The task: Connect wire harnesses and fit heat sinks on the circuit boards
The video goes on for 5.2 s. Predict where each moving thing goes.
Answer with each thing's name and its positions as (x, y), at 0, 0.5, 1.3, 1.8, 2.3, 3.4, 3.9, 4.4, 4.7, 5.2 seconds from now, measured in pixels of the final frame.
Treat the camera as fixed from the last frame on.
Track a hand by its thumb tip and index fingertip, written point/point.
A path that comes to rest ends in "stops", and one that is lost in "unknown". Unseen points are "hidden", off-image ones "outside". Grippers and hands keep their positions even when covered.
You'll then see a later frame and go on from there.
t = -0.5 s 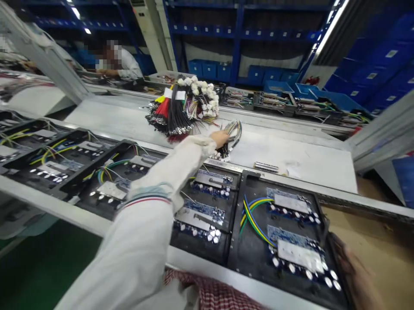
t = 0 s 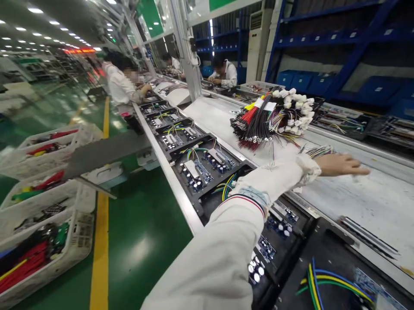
black tray with two circuit boards: outside (309, 298) (292, 274) stops
black-sleeved multicolor wire harness: hidden (339, 214) (290, 188) (287, 182) (287, 182) (292, 185) (295, 188) stops
left hand: (345, 164)/(350, 175) (358, 231)/(351, 223) (298, 198)/(290, 191) (296, 191)/(287, 185) (296, 191)/(288, 184) (300, 194)/(294, 188) (303, 197)/(298, 192) stops

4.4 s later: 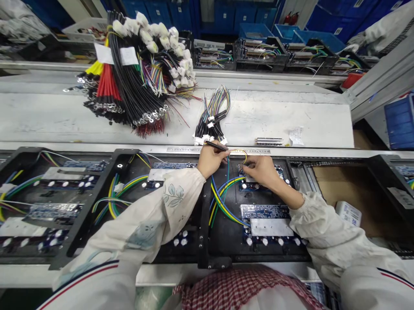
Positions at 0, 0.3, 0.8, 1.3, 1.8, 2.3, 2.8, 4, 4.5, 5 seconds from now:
right hand: (242, 166)/(241, 166) (243, 166)/(242, 167) (242, 167)/(240, 166) (242, 166)/(241, 166) (239, 173)/(242, 172) (239, 164)/(239, 162) (239, 166)/(240, 164) (241, 165)/(240, 164) (241, 166)/(240, 165) (237, 181)/(240, 183)

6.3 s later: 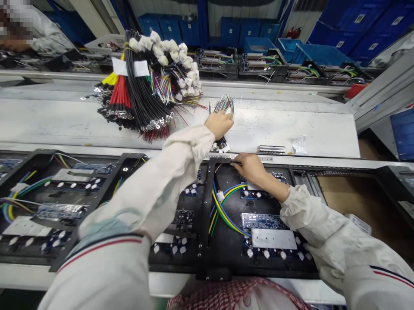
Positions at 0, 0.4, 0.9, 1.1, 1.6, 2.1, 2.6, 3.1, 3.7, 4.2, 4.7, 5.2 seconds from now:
black-sleeved multicolor wire harness: (223, 116) (233, 110) (233, 222) (227, 216) (217, 209) (210, 204) (210, 202) (211, 201) (212, 203) stops
left hand: (227, 134)/(229, 139) (232, 113)/(232, 116) (256, 238)/(244, 224) (242, 228)/(233, 214) (235, 224)/(224, 208) (229, 215)/(217, 202) (227, 210)/(217, 202) (227, 210)/(218, 202) (231, 210)/(222, 201) stops
right hand: (232, 164)/(232, 162) (274, 173)/(272, 165) (248, 247)/(253, 250) (253, 254)/(259, 256) (241, 233)/(241, 229) (246, 218)/(248, 215) (245, 218)/(247, 220) (244, 219)/(247, 221) (245, 228)/(245, 228) (248, 220)/(248, 221) (252, 270)/(253, 272) (262, 213)/(263, 212)

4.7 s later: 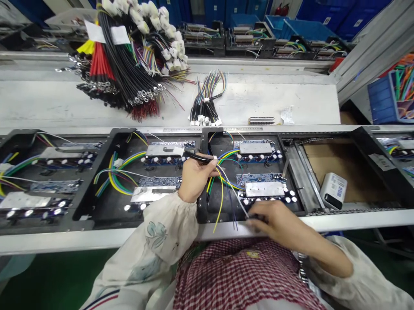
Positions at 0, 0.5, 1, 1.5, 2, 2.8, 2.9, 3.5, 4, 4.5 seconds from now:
black-sleeved multicolor wire harness: (204, 159) (205, 159) (205, 160) (208, 161) (208, 161) (211, 163) (211, 163) (212, 166) (214, 168) (214, 173)
left hand: (221, 159)/(213, 158) (223, 160)/(215, 159) (223, 160)/(215, 159) (226, 163)/(218, 162) (225, 163)/(218, 163) (223, 165)/(219, 164) (223, 165)/(219, 164) (223, 165)/(218, 166) (221, 169)/(220, 170) (226, 194)/(224, 199)
right hand: (244, 208)/(245, 211) (252, 170)/(253, 170) (252, 175)/(254, 173) (237, 172)/(238, 172) (238, 174)/(239, 174) (236, 174)/(239, 175) (236, 174)/(239, 174) (237, 176)/(238, 177) (237, 177)/(239, 179) (241, 172)/(240, 171)

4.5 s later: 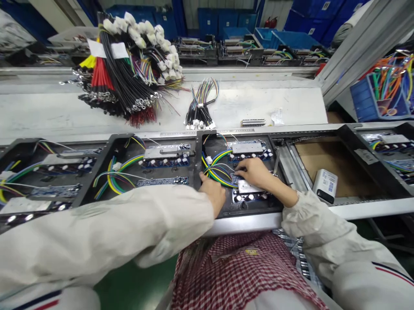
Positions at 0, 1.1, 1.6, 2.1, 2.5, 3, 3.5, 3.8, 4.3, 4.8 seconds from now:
black tray with two circuit boards: (387, 155) (372, 147) (338, 152) (333, 154) (310, 161) (268, 174) stops
black-sleeved multicolor wire harness: (210, 175) (138, 168) stops
black-sleeved multicolor wire harness: hidden (209, 101) (220, 81) (284, 54) (301, 145) (266, 141) (242, 136) (230, 120) stops
left hand: (221, 193)/(220, 198) (212, 107)/(215, 111) (234, 73)/(226, 79) (296, 56)/(287, 71) (318, 159)/(308, 156) (283, 150)/(271, 151) (259, 140)/(249, 143) (244, 122)/(236, 124) stops
right hand: (236, 173)/(235, 171) (329, 176)/(341, 187) (300, 179)/(312, 186) (293, 180)/(307, 184) (278, 182)/(290, 188) (296, 183)/(295, 194) (276, 154)/(277, 160) (256, 133)/(257, 134) (258, 133)/(260, 135) (256, 136)/(259, 138)

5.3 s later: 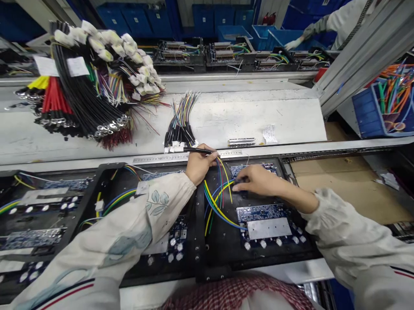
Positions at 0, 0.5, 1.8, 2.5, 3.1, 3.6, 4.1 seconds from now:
right hand: (235, 183)/(240, 185) (231, 168)/(233, 167) (234, 171)/(235, 171) (232, 172)/(233, 171) (233, 183)/(234, 181) (233, 169)/(233, 168) (234, 174)/(237, 174)

